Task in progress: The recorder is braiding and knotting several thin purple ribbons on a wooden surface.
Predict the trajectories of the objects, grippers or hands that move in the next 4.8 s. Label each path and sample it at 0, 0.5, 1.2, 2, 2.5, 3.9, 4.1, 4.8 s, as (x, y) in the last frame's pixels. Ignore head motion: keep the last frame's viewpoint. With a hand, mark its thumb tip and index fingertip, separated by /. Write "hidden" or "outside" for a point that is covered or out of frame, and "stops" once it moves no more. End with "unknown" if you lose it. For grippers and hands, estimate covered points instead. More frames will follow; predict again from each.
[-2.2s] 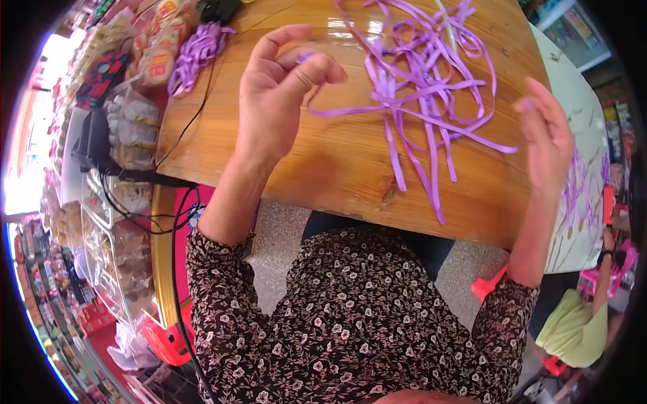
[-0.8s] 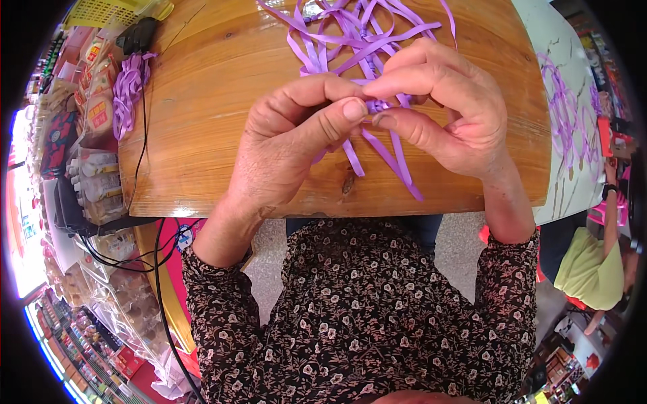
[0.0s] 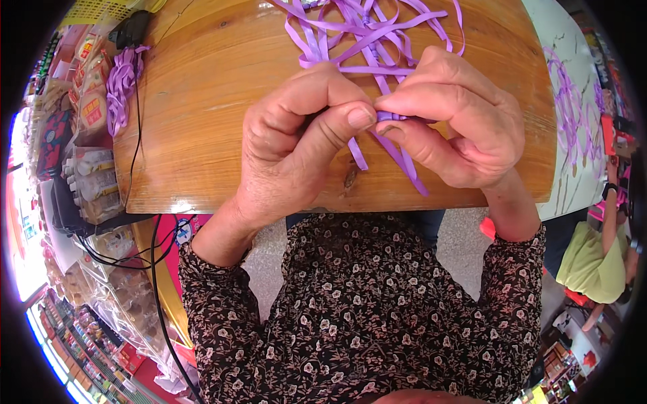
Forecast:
purple ribbon with plastic clasp: (386, 115) (368, 89) (377, 68) (373, 70) (372, 70) (371, 82) (374, 81) (385, 100)
left hand: (364, 110)/(370, 119) (341, 92)/(351, 86) (360, 83)/(357, 64) (356, 85)/(354, 64) (355, 83)/(351, 66) (358, 91)/(358, 76) (353, 91)/(357, 77) (369, 113)/(367, 103)
right hand: (390, 122)/(394, 94) (371, 105)/(356, 71) (418, 46)/(389, 32) (395, 78)/(381, 55) (396, 80)/(385, 54) (391, 88)/(381, 71) (393, 89)/(382, 68) (403, 99)/(395, 84)

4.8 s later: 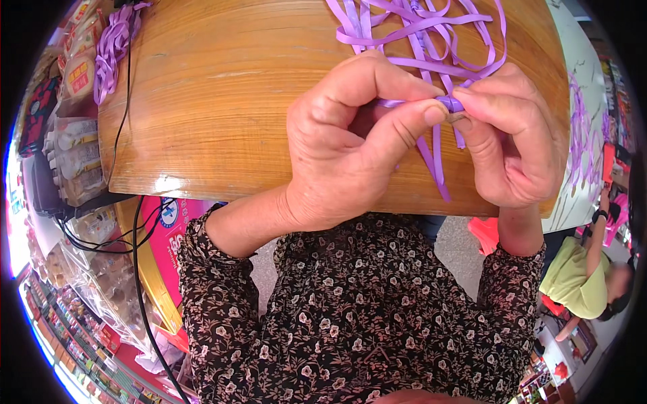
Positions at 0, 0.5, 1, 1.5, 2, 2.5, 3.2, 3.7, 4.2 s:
purple ribbon with plastic clasp: (450, 104) (456, 123) (448, 96) (444, 96) (444, 114) (444, 93) (446, 110) (447, 131) (439, 81)
left hand: (428, 114)/(430, 103) (432, 131)/(439, 114) (421, 101)/(428, 90) (417, 105)/(423, 91) (426, 116)/(429, 112) (416, 104)/(422, 89) (417, 115)/(427, 101) (432, 134)/(439, 116) (419, 91)/(427, 59)
right hand: (466, 107)/(466, 91) (460, 134)/(463, 121) (462, 121)/(432, 75) (455, 107)/(465, 80) (449, 118)/(451, 104) (464, 108)/(453, 50) (454, 116)/(460, 93) (457, 123)/(439, 130) (461, 87)/(434, 84)

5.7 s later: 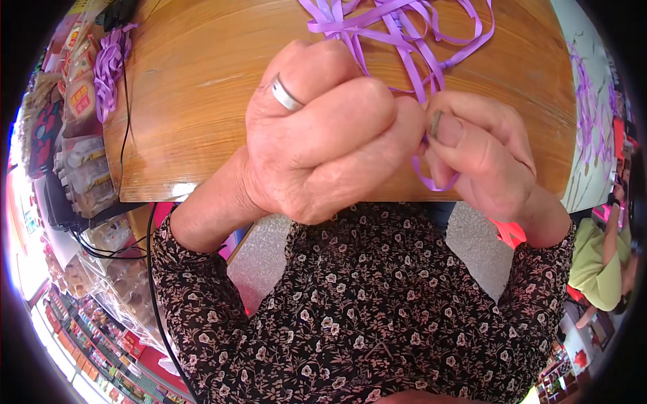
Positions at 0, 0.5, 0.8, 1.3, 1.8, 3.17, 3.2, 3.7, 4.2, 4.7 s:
purple ribbon with plastic clasp: (425, 146) (420, 80) (412, 72) (599, 97) (605, 118) hidden hidden hidden hidden hidden
purple ribbon with plastic clasp: hidden hidden hidden hidden hidden outside outside hidden outside (502, 39)
left hand: (382, 117)/(405, 103) (402, 96)/(402, 68) (403, 96)/(393, 73) (379, 54)/(391, 25) (406, 59)/(420, 51) outside outside outside (155, 6)/(159, 3) (518, 45)/(505, 9)
right hand: (431, 124)/(421, 161) (482, 63)/(432, 107) (461, 66)/(444, 87) unknown

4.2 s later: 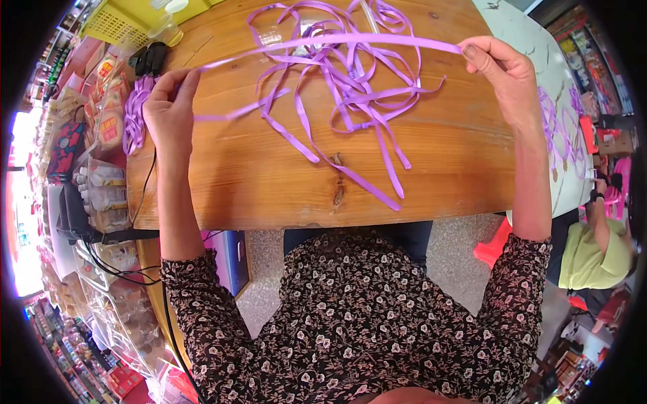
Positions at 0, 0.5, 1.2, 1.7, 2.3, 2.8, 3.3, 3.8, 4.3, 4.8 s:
purple ribbon with plastic clasp: (329, 38) (413, 88) (401, 92) (400, 80) (388, 82) (385, 84) (385, 94) (386, 88) (380, 80) (384, 93)
left hand: (195, 71)/(196, 69) (420, 88)/(414, 66) (385, 88)/(382, 82) (385, 88)/(386, 82) (392, 92)/(390, 88) (385, 90)/(388, 92) (385, 108)/(383, 107) (385, 89)/(381, 91) (375, 83)/(377, 83) (382, 93)/(384, 95)
right hand: (467, 50)/(459, 48) (429, 90)/(418, 73) (422, 101)/(416, 93) (415, 99)/(398, 79) (399, 98)/(394, 79) (396, 103)/(386, 79) (407, 116)/(393, 92) (404, 101)/(402, 85) (391, 105)/(385, 83) (399, 87)/(388, 71)

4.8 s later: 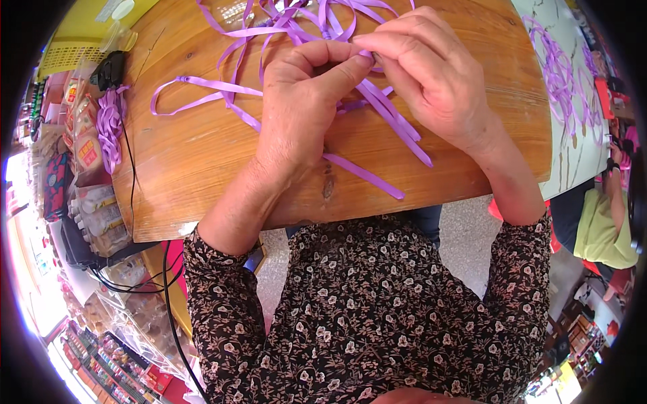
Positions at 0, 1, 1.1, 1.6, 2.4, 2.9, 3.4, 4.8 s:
purple ribbon with plastic clasp: (366, 56) (370, 47) (371, 48) (388, 53) (388, 44) (374, 49) (378, 45) (347, 48)
left hand: (365, 55)/(369, 57) (363, 50)/(360, 48) (364, 56)/(365, 49) (379, 58)/(383, 53) (367, 55)/(364, 45) (355, 49)/(355, 36) (351, 44)/(354, 36) (300, 50)/(306, 30)
right hand: (385, 46)/(366, 25) (390, 47)/(386, 44) (386, 44)/(383, 47) (404, 44)/(397, 45) (497, 78)/(500, 86) (402, 59)/(374, 28) (404, 39)/(374, 31) (405, 72)/(397, 63)

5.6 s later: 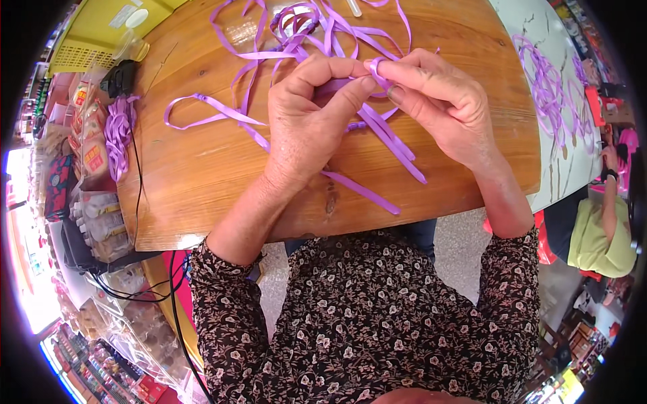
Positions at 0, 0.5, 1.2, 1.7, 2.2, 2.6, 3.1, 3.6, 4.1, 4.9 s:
purple ribbon with plastic clasp: (377, 73) (368, 71) (367, 92) (375, 89) (378, 78) (383, 81) (386, 87) (391, 86) (388, 83) (391, 98)
left hand: (369, 85)/(368, 72) (374, 84)/(375, 79) (368, 80)/(372, 83) (380, 90)/(375, 88) (378, 84)/(375, 82) (375, 85)/(379, 83) (370, 83)/(376, 82) (392, 100)/(392, 90) (365, 87)/(367, 84) (381, 95)/(382, 91)
right hand: (395, 96)/(377, 70) (389, 98)/(372, 69) (390, 84)/(373, 70) (405, 92)/(392, 61) (394, 92)/(397, 79) (408, 80)/(400, 63) (405, 94)/(393, 79) (412, 86)/(407, 79) (419, 78)/(415, 71) (410, 82)/(415, 85)

